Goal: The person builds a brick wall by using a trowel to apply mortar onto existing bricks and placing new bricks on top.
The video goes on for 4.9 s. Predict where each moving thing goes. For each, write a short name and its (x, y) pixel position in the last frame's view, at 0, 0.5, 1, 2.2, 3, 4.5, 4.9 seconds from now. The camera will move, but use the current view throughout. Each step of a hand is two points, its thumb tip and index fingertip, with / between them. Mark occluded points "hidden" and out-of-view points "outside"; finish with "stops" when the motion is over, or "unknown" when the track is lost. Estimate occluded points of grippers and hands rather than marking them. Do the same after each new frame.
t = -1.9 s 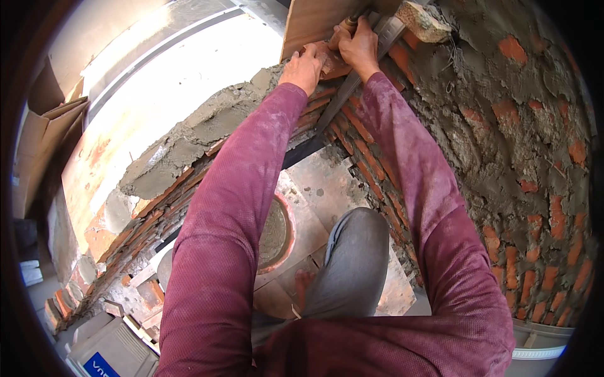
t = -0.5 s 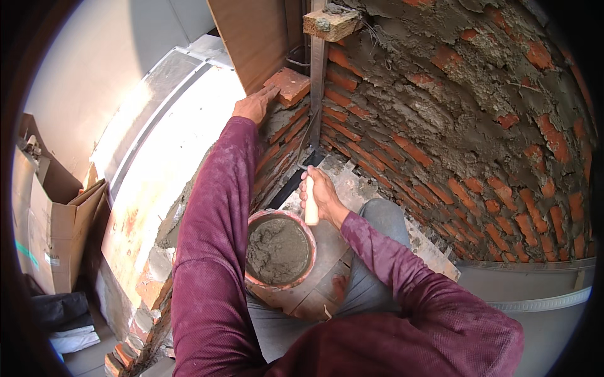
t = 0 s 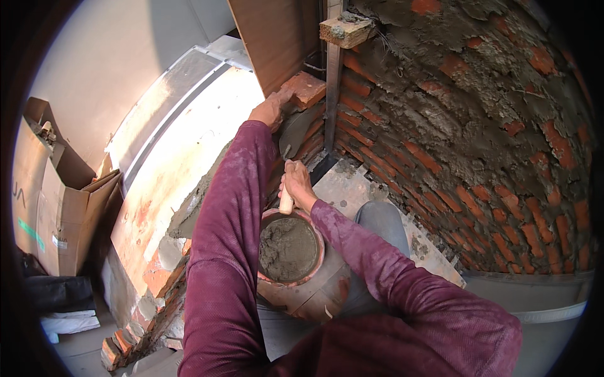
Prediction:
wooden-handled masonry trowel: (289, 151) (339, 218) (314, 239) (340, 230) (370, 120) (248, 48) (248, 53)
full-size red clay brick: hidden (259, 342) (268, 345) (284, 117) (281, 113) (271, 125) (272, 124)
left hand: (280, 107)/(293, 87) (211, 329)/(199, 326) (284, 333)/(263, 354) (277, 143)/(275, 111) (276, 136)/(270, 108) (264, 146)/(250, 130) (261, 146)/(253, 129)
right hand: (291, 161)/(288, 168) (362, 243)/(357, 227) (347, 243)/(341, 235) (353, 277)/(348, 266) (368, 193)/(367, 176) (243, 71)/(255, 57) (248, 86)/(258, 73)

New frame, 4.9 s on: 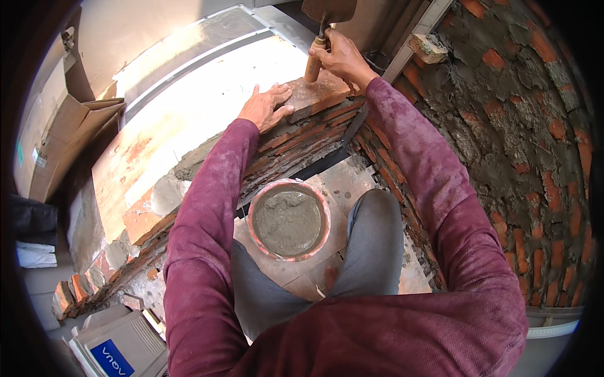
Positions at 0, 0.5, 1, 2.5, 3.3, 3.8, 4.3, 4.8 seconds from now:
wooden-handled masonry trowel: (326, 19) (315, 20) (308, 39) (313, 23) (297, 78) (276, 80) (261, 83) (255, 103)
left hand: (295, 110)/(290, 92) (294, 116)/(284, 95) (294, 113)/(282, 92) (322, 151)/(307, 109) (335, 143)/(324, 112) unknown
right hand: (313, 47)/(324, 41) (303, 42)/(315, 32) (308, 36)/(317, 30) (321, 55)/(327, 50) (322, 70)/(325, 68) (310, 64)/(310, 64) (296, 55)/(289, 69) (306, 88)/(291, 104)

